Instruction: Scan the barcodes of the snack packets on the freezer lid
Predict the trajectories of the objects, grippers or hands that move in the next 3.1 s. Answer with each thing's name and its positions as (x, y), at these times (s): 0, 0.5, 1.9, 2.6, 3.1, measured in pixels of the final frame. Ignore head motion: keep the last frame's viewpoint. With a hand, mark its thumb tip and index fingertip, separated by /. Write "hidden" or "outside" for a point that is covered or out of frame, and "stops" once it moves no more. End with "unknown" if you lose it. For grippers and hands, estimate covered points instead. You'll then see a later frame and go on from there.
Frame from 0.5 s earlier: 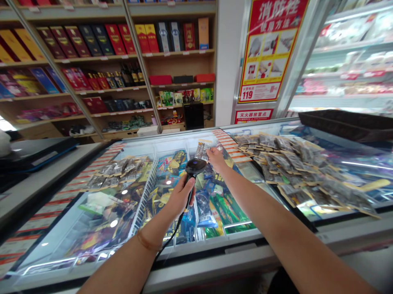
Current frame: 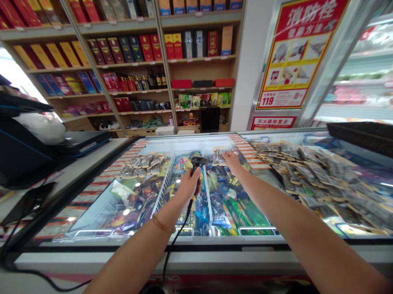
black handheld barcode scanner: (198, 165) (99, 171) (214, 162) (214, 163) (218, 165)
clear gold-edged snack packet: (219, 157) (150, 155) hidden hidden hidden
left hand: (203, 165)/(199, 173) (102, 172)/(104, 182) (219, 168)/(213, 175) (219, 168)/(212, 176) (222, 171)/(216, 178)
right hand: (221, 150)/(224, 156) (150, 152)/(154, 154) (259, 148)/(271, 146) (224, 151)/(225, 148) (223, 150)/(225, 153)

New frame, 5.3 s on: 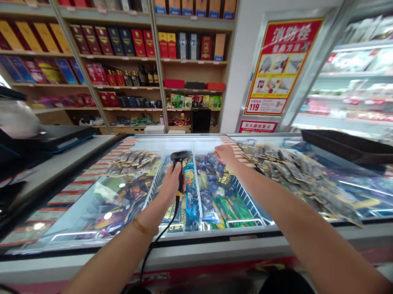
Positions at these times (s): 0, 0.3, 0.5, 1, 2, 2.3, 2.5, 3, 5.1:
black handheld barcode scanner: (179, 159) (206, 158) (205, 160) (203, 160) (214, 166) (213, 166) (204, 162) (111, 161) (208, 159)
clear gold-edged snack packet: hidden hidden hidden (246, 138) (215, 153) (215, 152) (217, 152) (159, 146) hidden
left hand: (183, 160)/(180, 170) (210, 159)/(206, 168) (209, 164)/(204, 172) (207, 164)/(202, 172) (217, 172)/(211, 179) (217, 172)/(210, 179) (207, 163)/(202, 172) (116, 162)/(115, 173) (213, 166)/(207, 173)
right hand: (215, 149)/(214, 150) (260, 144)/(262, 144) unknown

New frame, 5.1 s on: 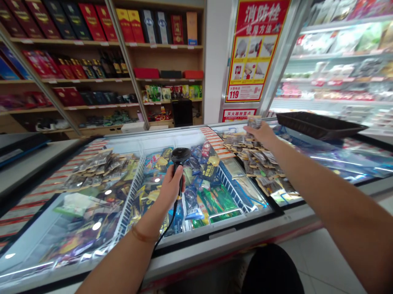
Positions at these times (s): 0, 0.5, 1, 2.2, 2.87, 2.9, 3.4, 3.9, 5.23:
black handheld barcode scanner: (180, 158) (185, 162) (190, 164) (153, 158) outside outside (108, 169) (182, 156) (186, 162)
clear gold-edged snack packet: (254, 124) (193, 149) (195, 146) (189, 149) (88, 184) (87, 186) hidden hidden hidden
left hand: (185, 165)/(181, 172) (187, 167)/(185, 176) (193, 172)/(190, 178) (158, 158)/(157, 170) outside outside (109, 171)/(115, 182) (185, 158)/(183, 167) (189, 167)/(185, 176)
right hand: (245, 128)/(252, 128) (192, 148)/(192, 148) (194, 144)/(195, 147) (188, 147)/(194, 152) (73, 188)/(81, 188) (74, 188)/(80, 188) (167, 158)/(166, 159) (241, 136)/(252, 133) unknown

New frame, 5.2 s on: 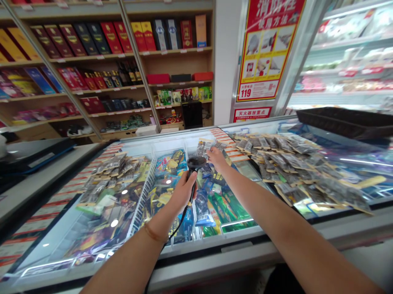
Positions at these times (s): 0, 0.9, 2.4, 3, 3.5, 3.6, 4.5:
black handheld barcode scanner: (195, 165) (196, 167) (114, 176) (177, 164) (183, 166) (183, 166) (194, 167)
clear gold-edged snack packet: hidden (203, 151) (90, 191) stops
clear gold-edged snack packet: hidden hidden hidden (209, 152) (204, 148) (203, 148) (201, 148)
left hand: (198, 171)/(195, 179) (199, 172)/(196, 180) (116, 177)/(121, 189) (181, 166)/(179, 176) (186, 170)/(183, 179) (187, 171)/(184, 179) (195, 176)/(193, 181)

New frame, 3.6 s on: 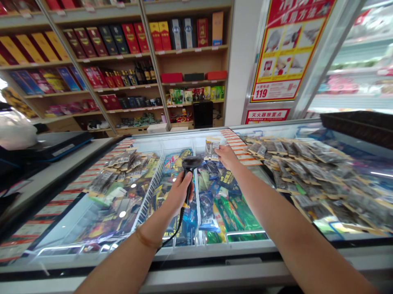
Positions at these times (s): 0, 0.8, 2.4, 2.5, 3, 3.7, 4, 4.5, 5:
black handheld barcode scanner: (190, 166) (201, 168) (113, 174) (144, 167) (198, 162) (193, 165) (192, 165) (193, 166) (199, 168)
clear gold-edged snack packet: (212, 149) (210, 149) hidden (122, 182) stops
clear gold-edged snack packet: hidden hidden hidden hidden hidden (237, 148) (237, 147) (208, 146) (209, 149)
left hand: (194, 172)/(191, 180) (202, 178)/(199, 182) (114, 179)/(121, 188) (145, 171)/(149, 181) (201, 168)/(198, 175) (196, 173)/(193, 178) (196, 172)/(193, 179) (196, 173)/(194, 179) (201, 177)/(198, 183)
right hand: (212, 147)/(212, 147) (211, 148)/(214, 148) (171, 161)/(170, 162) (204, 150)/(202, 152) unknown

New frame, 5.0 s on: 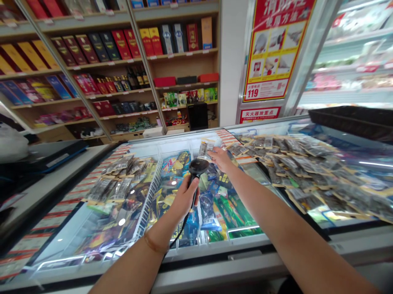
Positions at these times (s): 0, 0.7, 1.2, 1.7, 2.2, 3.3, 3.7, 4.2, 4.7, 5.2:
black handheld barcode scanner: (197, 169) (201, 171) (180, 166) (67, 181) (107, 176) (190, 169) (195, 169) (195, 170) (196, 170) (170, 165)
clear gold-edged snack packet: (206, 150) (206, 151) (202, 156) (128, 180) (125, 181) (119, 184) stops
clear gold-edged snack packet: hidden hidden hidden hidden hidden (203, 156) (206, 148) (201, 149) (202, 150) (199, 154)
left hand: (200, 178)/(197, 184) (201, 180)/(199, 184) (183, 167)/(183, 177) (69, 185)/(78, 196) (110, 181)/(116, 190) (193, 176)/(190, 184) (197, 179)/(195, 184) (196, 179)/(194, 186) (195, 180)/(195, 183) (173, 171)/(173, 179)
right hand: (206, 152)/(208, 150) (206, 150)/(210, 151) (201, 154)/(207, 155) (127, 179)/(133, 180) (154, 173)/(151, 167) (200, 160)/(206, 157) (207, 146)/(207, 149) (201, 148)/(201, 149) (202, 148)/(201, 149) (202, 153)/(204, 156)

